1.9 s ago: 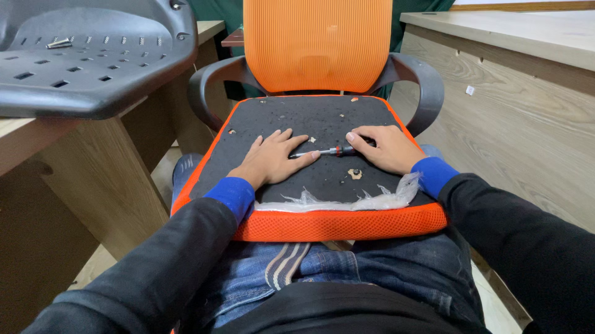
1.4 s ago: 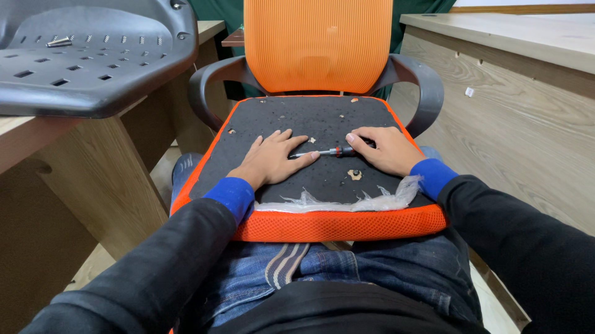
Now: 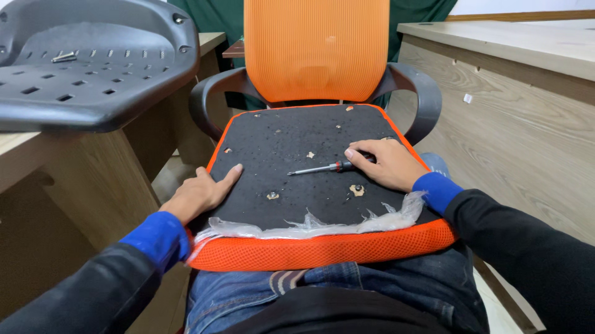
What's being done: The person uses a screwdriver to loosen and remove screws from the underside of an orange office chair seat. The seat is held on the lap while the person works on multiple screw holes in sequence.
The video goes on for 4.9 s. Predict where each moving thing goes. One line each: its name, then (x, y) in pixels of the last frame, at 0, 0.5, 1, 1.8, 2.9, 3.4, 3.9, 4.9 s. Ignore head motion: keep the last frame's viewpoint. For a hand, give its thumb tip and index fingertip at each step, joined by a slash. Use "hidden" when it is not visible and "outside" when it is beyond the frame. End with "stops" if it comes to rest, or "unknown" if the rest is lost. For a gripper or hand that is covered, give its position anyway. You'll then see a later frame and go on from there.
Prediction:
red and black screwdriver: (338, 167) (335, 167) (337, 160) (350, 143) (385, 128) (368, 129) stops
left hand: (239, 168)/(197, 176) (234, 167)/(191, 175) (274, 179)/(261, 157) (303, 191)/(291, 163) (353, 196)/(354, 179) (363, 190)/(353, 184) (349, 187)/(352, 179) (332, 199)/(332, 177)
right hand: (349, 155)/(350, 150) (345, 155)/(345, 152) (348, 168)/(348, 155) (368, 142)/(368, 137) (425, 51)/(387, 73) (393, 56)/(366, 85) (401, 46)/(371, 79) (393, 57)/(365, 74)

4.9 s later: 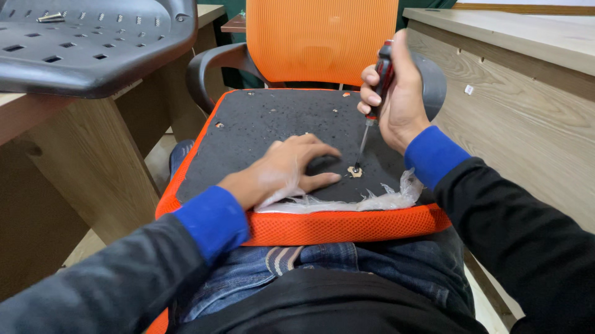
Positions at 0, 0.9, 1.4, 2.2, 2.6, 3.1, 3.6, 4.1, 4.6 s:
left hand: (332, 181)/(333, 158) (296, 169)/(293, 138) stops
right hand: (408, 33)/(376, 51) (408, 35)/(369, 60) (405, 29)/(361, 62) (407, 28)/(365, 62) (408, 29)/(362, 64) (394, 34)/(364, 64) (393, 26)/(357, 66) (397, 28)/(361, 64) (396, 29)/(360, 63)

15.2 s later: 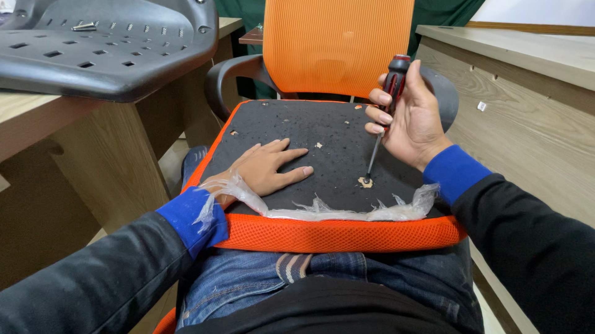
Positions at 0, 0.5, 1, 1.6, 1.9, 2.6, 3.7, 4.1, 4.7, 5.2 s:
left hand: (307, 174)/(302, 151) (306, 174)/(301, 151) (317, 169)/(305, 146) (326, 175)/(316, 149) stops

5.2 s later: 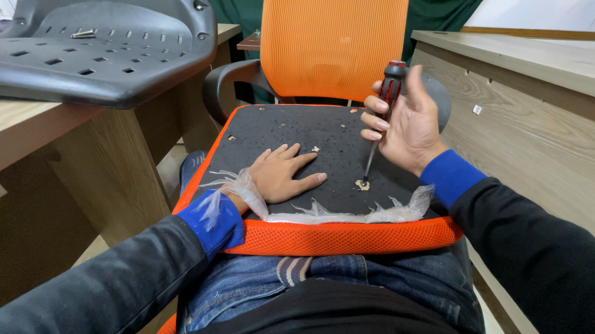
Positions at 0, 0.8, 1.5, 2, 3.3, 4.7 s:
red and black screwdriver: (380, 123) (386, 125) (382, 126) (379, 127) (406, 129) (382, 124)
left hand: (322, 180)/(313, 156) (322, 181)/(312, 156) (322, 180)/(312, 155) (321, 181)/(312, 155) (353, 196)/(363, 180) (319, 174)/(311, 151)
right hand: (422, 71)/(383, 92) (411, 76)/(386, 93) (408, 85)/(387, 99) (406, 84)/(369, 94) (459, 87)/(415, 97) (418, 79)/(381, 92)

